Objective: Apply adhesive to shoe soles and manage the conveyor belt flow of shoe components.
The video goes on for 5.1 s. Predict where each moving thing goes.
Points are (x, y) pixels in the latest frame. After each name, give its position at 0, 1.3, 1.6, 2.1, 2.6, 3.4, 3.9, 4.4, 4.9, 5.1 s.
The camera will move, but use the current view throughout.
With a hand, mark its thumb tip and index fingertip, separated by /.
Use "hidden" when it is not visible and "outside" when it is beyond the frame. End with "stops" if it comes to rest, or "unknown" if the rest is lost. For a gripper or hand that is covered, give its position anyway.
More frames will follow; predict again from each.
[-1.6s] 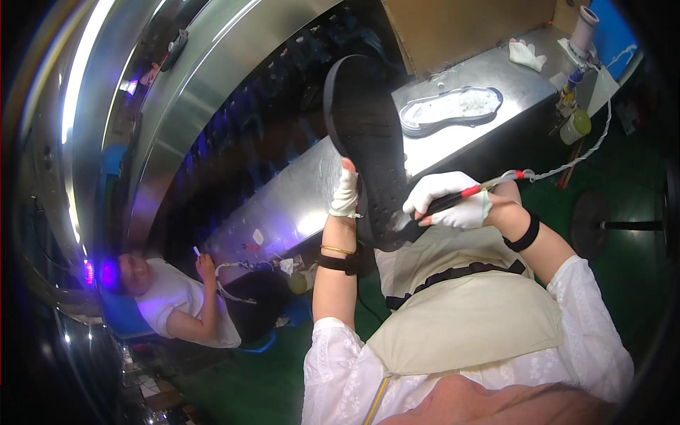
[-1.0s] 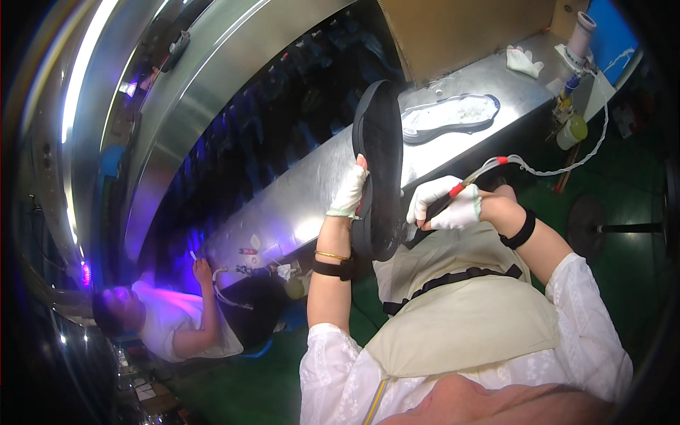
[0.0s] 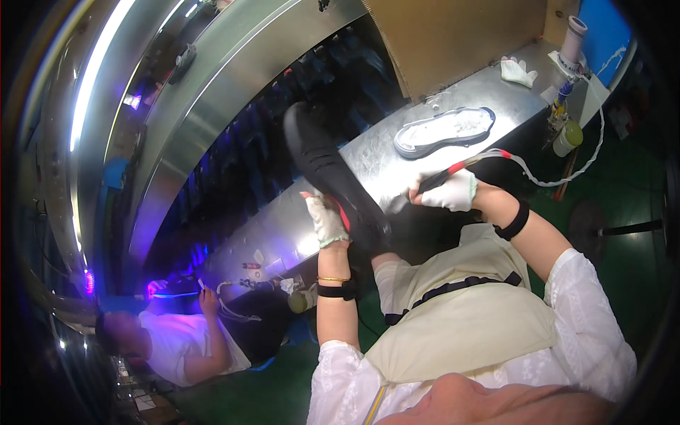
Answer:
black shoe sole: (335, 178) (396, 223) (397, 217) (395, 219) (379, 214) (395, 217) (360, 194) (360, 168) (345, 163) (344, 157)
glue brush with red tape and hose: (433, 182) (397, 198) (405, 165) (403, 201) (421, 213) (436, 232) (426, 228) (430, 231) (431, 218) (422, 243)
left hand: (306, 188)/(328, 172) (353, 215)/(378, 198) (363, 219)/(384, 196) (352, 212)/(379, 194) (336, 211)/(366, 184) (365, 236)/(397, 216) (335, 224)/(360, 192) (336, 220)/(369, 180) (324, 220)/(350, 171) (321, 215)/(351, 169)
right hand: (418, 203)/(416, 196) (388, 201)/(382, 196) (390, 178)/(389, 167) (390, 209)/(388, 200) (405, 228)/(400, 221) (423, 237)/(421, 230) (409, 243)/(407, 234) (405, 242)/(404, 232) (414, 228)/(411, 220) (407, 249)/(407, 247)

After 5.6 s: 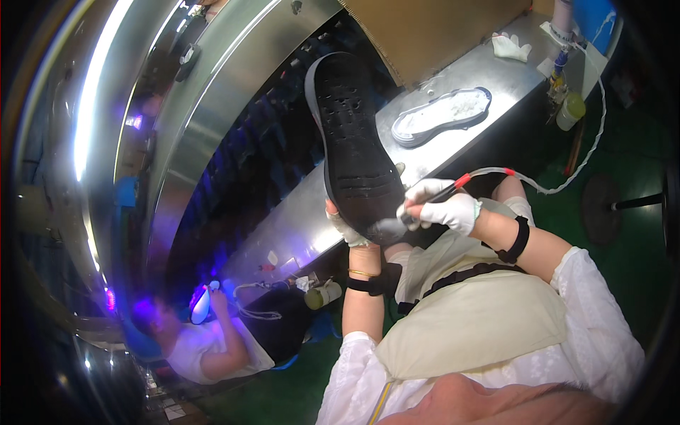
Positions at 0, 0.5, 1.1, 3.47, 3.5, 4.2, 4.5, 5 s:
black shoe sole: (354, 147) (404, 152) (426, 159) (378, 167) (377, 168) (354, 161) (317, 21) outside
glue brush with red tape and hose: (433, 201) (434, 203) (431, 194) (435, 168) (435, 166) (439, 223) (537, 122) (503, 118)
left hand: (324, 201)/(368, 158) (348, 182)/(383, 162) (376, 167)/(396, 162) (348, 217)/(394, 173) (345, 217)/(390, 171) (323, 209)/(362, 168) (238, 56)/(323, 1) (273, 8)/(260, 5)
right hand: (411, 213)/(410, 212) (423, 227)/(420, 222) (423, 215)/(421, 209) (417, 164)/(418, 163) (414, 173)/(414, 171) (421, 237)/(419, 228) (521, 119)/(526, 112) (499, 117)/(499, 109)

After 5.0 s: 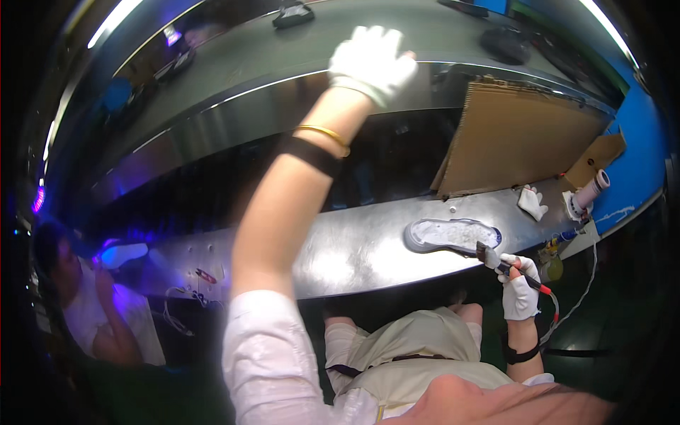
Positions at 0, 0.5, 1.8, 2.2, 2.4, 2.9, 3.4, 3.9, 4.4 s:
black shoe sole: hidden hidden hidden (126, 130) (130, 138) (200, 246) (341, 331) (386, 308) (403, 316)
glue brush with red tape and hose: (514, 272) (468, 262) (432, 258) (424, 264) (433, 267) (467, 281) (474, 283) (443, 271) (426, 275)
left hand: (406, 57)/(394, 42) (203, 91)/(206, 84) (110, 147)/(111, 128) (119, 141)/(116, 131) (115, 131)/(118, 128) (68, 209)/(79, 221) (279, 303)/(340, 270) (335, 287)/(381, 255) (355, 300)/(392, 267)
right hand: (512, 270)/(514, 264) (468, 261)/(469, 253) (428, 259)/(427, 254) (418, 262)/(418, 257) (424, 265)/(423, 261) (451, 284)/(455, 274) (459, 291)/(462, 280) (420, 275)/(426, 266) (403, 277)/(407, 268)

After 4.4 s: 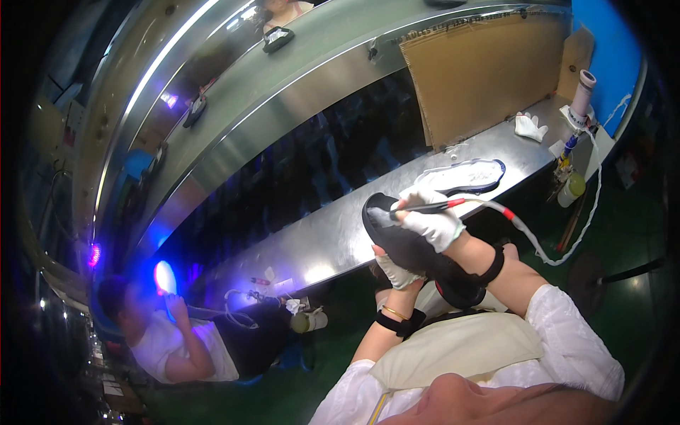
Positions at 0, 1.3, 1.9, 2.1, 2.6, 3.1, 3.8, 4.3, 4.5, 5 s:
black shoe sole: (418, 253) (389, 254) (390, 259) (393, 256) (363, 237) (350, 226) (379, 195) (399, 204) (398, 210) (385, 211)
glue brush with red tape and hose: (422, 208) (418, 250) (444, 262) (438, 273) (441, 259) (443, 265) (442, 256) (437, 258) (443, 245) (443, 244)
left hand: (370, 246)/(397, 212) (335, 237)/(366, 213) (347, 258)/(381, 230) (375, 263)/(399, 249) (340, 258)/(379, 220) (326, 252)/(371, 209) (353, 217)/(406, 202) (387, 196)/(411, 204) (389, 201)/(405, 204) (373, 209)/(396, 212)
right hand: (402, 215)/(404, 206) (408, 261)/(405, 253) (426, 269)/(428, 263) (423, 278)/(424, 271) (421, 270)/(424, 264) (423, 276)/(425, 269) (429, 269)/(430, 261) (429, 269)/(429, 265) (434, 263)/(433, 257) (436, 257)/(434, 254)

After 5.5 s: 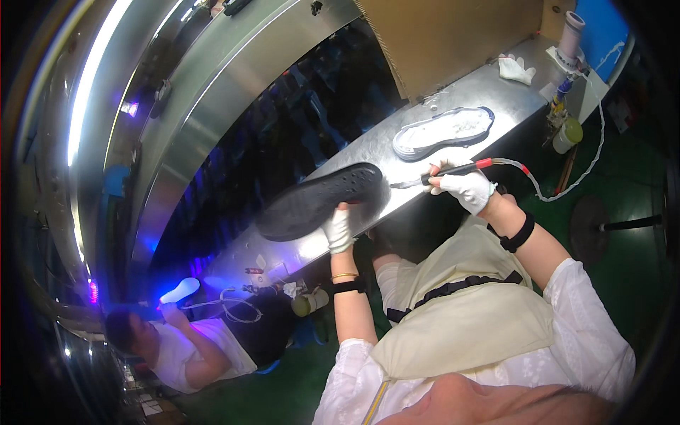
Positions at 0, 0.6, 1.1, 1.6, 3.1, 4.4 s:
black shoe sole: (321, 200) (365, 234) (386, 228) (386, 224) (379, 212) (366, 196)
glue brush with red tape and hose: (446, 173) (438, 180) (418, 172) (406, 215) (418, 232) (424, 243)
left hand: (345, 197)/(334, 187) (339, 232)/(373, 214) (355, 226)/(387, 203) (357, 226)/(376, 213) (337, 212)/(361, 188) (336, 230)/(369, 191)
right hand: (433, 180)/(431, 175) (424, 189)/(423, 180) (402, 182)/(402, 176) (395, 221)/(389, 215) (404, 237)/(402, 232) (410, 254)/(408, 247)

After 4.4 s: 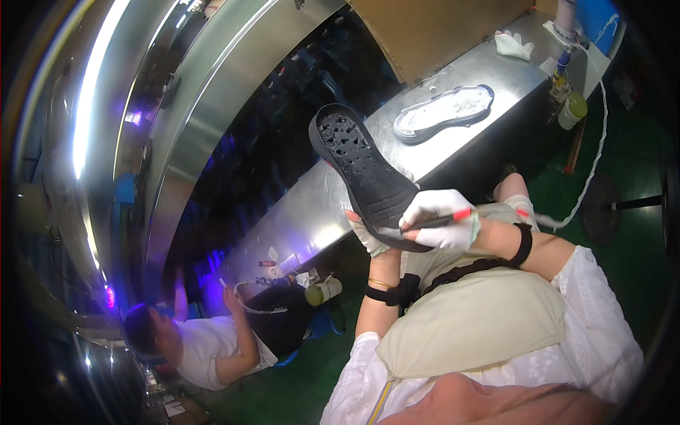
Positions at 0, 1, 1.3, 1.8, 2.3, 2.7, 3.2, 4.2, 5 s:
black shoe sole: (370, 178) (352, 153) (349, 148) (372, 136) (425, 153) (429, 164) (421, 164) (406, 162) (408, 157)
glue brush with red tape and hose: (429, 223) (437, 201) (436, 198) (435, 204) (436, 199) (443, 189) (454, 172) (454, 155) (449, 127)
left hand: (341, 214)/(373, 174) (328, 207)/(355, 154) (328, 205)/(360, 152) (327, 185)/(374, 142) (375, 160)/(403, 153) (389, 164)/(403, 161) (382, 163)/(405, 161) (366, 185)/(413, 165) (368, 192)/(416, 160)
right hand: (415, 235)/(413, 227) (415, 209)/(416, 205) (414, 212)/(416, 206) (419, 218)/(418, 210) (424, 223)/(422, 215) (437, 211)/(432, 206) (442, 192)/(440, 184) (439, 165)/(439, 160) (428, 119)/(426, 118)

